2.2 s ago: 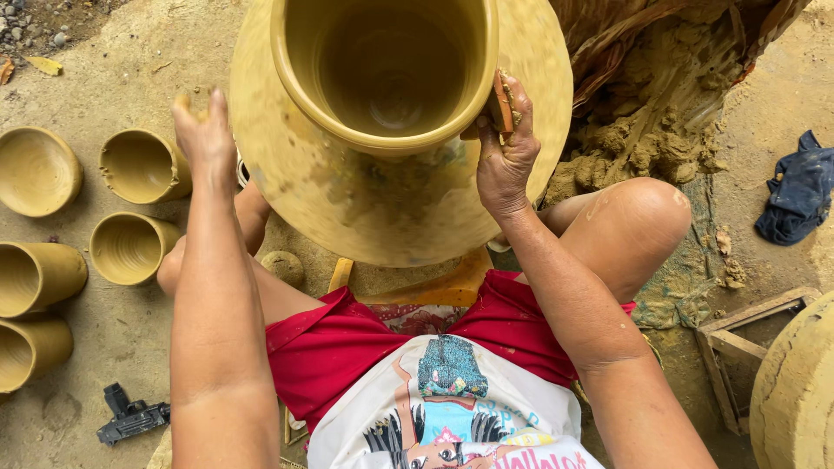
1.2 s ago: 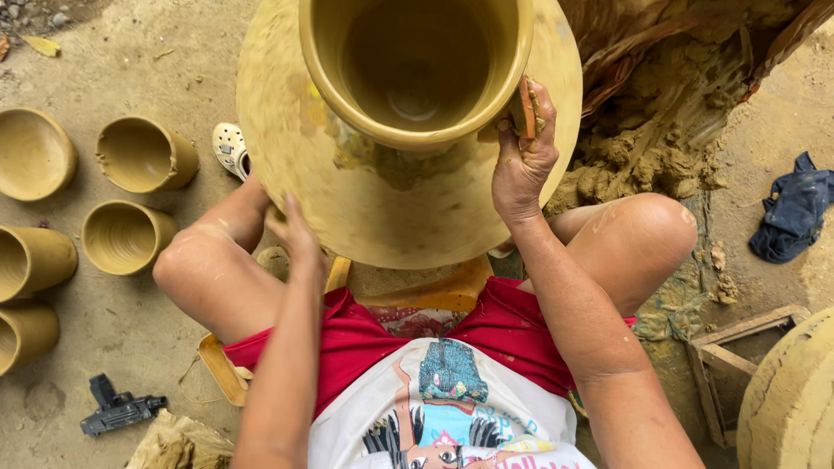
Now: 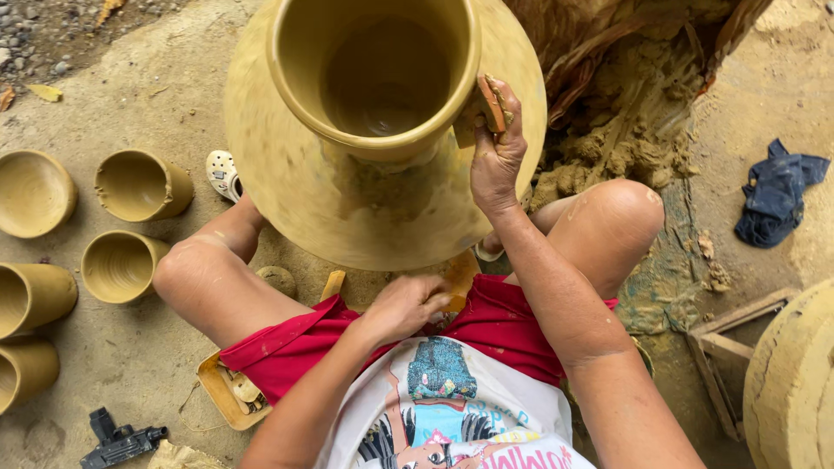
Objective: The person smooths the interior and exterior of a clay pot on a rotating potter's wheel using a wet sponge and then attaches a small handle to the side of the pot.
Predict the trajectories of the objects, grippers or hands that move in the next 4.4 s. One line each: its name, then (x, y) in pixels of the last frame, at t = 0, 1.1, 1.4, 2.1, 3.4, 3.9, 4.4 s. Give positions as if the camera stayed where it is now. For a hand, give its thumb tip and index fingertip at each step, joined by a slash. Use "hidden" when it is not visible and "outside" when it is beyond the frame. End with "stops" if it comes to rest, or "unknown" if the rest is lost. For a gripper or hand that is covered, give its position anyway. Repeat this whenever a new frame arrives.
orange rectangular clay scraper: (485, 107) (487, 92) (490, 91) (487, 87) (487, 98) (503, 122) (508, 129)
round potter's wheel: (386, 117) (386, 117) (386, 117) (386, 117) (386, 117) (385, 124) (403, 114)
tall wet clay pot: (378, 72) (380, 53) (383, 52) (388, 50) (376, 59) (385, 70) (402, 46)
left hand: (449, 300)/(448, 292) (487, 7)/(459, 90) (491, 9)/(454, 74) (492, 10)/(449, 83) (450, 44)/(412, 85) (277, 211)/(261, 228) (414, 293)/(404, 283)
right hand: (476, 118)/(496, 81) (475, 104)/(493, 69) (477, 101)/(497, 66) (478, 99)/(496, 64) (477, 111)/(494, 74) (505, 117)/(537, 82) (509, 117)/(523, 98)

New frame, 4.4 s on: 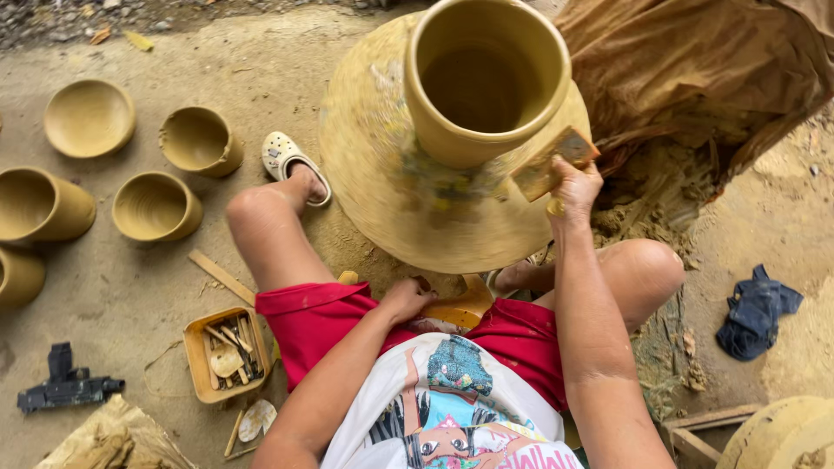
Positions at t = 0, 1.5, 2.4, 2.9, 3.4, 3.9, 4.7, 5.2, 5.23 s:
orange rectangular clay scraper: (554, 164) (555, 143) (556, 145) stops
left hand: (437, 296)/(427, 288) (449, 297)/(441, 283) (454, 298)/(450, 294) stops

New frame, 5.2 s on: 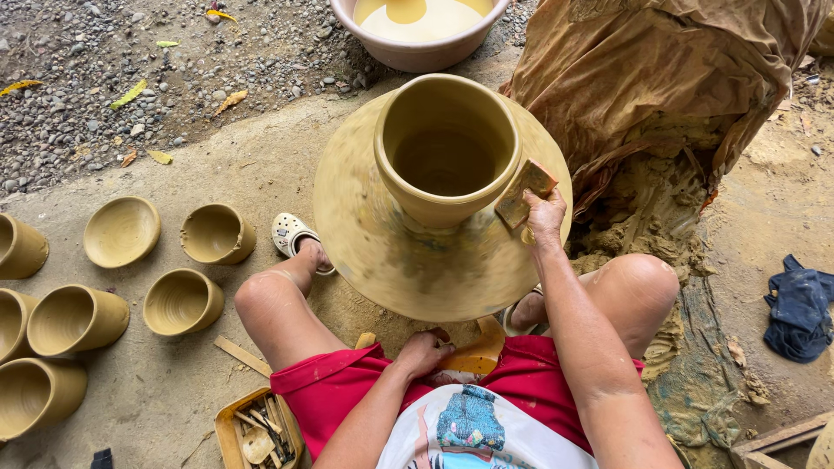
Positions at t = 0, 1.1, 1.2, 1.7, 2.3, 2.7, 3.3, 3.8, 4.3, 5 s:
orange rectangular clay scraper: (525, 193) (524, 191) (525, 186) (524, 183) (518, 179) (512, 182) (517, 183) (521, 184) (524, 185) (517, 183)
left hand: (452, 348)/(445, 339) (453, 350)/(446, 342) (455, 352)/(446, 347) (319, 230)/(288, 229) (529, 114)/(490, 158) (552, 110)/(508, 155) (556, 125)/(510, 174) (561, 133)/(512, 170) (562, 139)/(518, 182) (551, 133)/(507, 177)
right hand: (524, 189)/(532, 179) (525, 187)/(533, 173) (526, 185)/(536, 169) (525, 181)/(537, 161) (509, 183)/(521, 163) (505, 181)/(516, 161) stops

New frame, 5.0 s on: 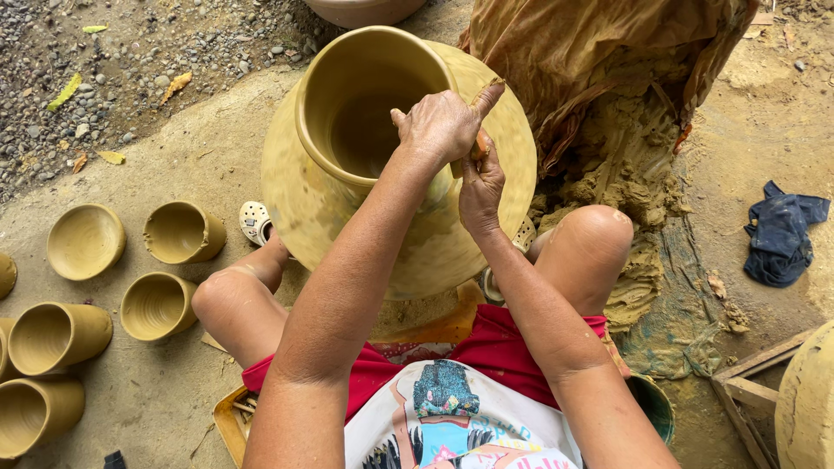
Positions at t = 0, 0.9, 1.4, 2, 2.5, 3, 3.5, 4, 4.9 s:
orange rectangular clay scraper: (477, 146) (477, 148) (479, 153) (482, 154) (483, 151) (465, 152) (467, 151) (462, 148) (463, 156)
round potter's wheel: (399, 169) (399, 169) (399, 169) (399, 169) (399, 169) (395, 162) (398, 162) (400, 147) (400, 147)
tall wet clay pot: (378, 116) (382, 113) (379, 111) (381, 108) (384, 110) (384, 111) (387, 107) (383, 105) (401, 94)
left hand: (501, 87)/(462, 142) (507, 95)/(462, 144) (510, 92)/(472, 152) (502, 123)/(452, 149) (493, 111)/(443, 116) (289, 209)/(252, 234) (328, 262)/(332, 280) (457, 308)/(457, 308) (463, 303)/(453, 290)

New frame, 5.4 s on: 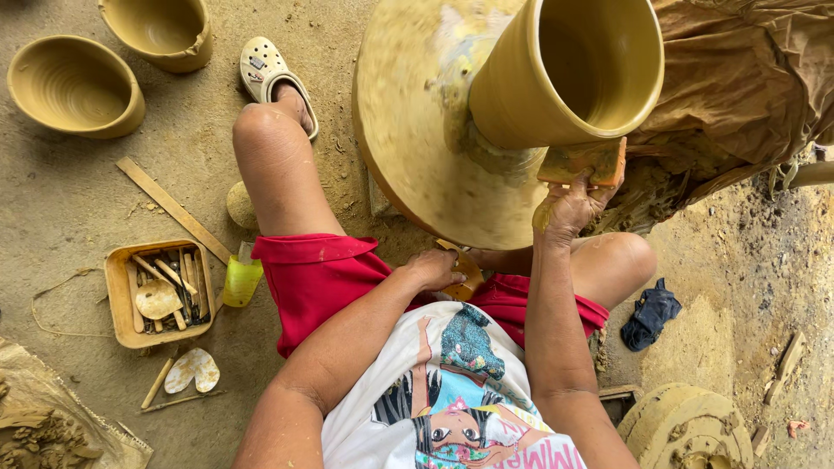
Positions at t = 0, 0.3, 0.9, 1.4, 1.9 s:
tall wet clay pot: (571, 70) (577, 75) (569, 81) (571, 85) (575, 91)

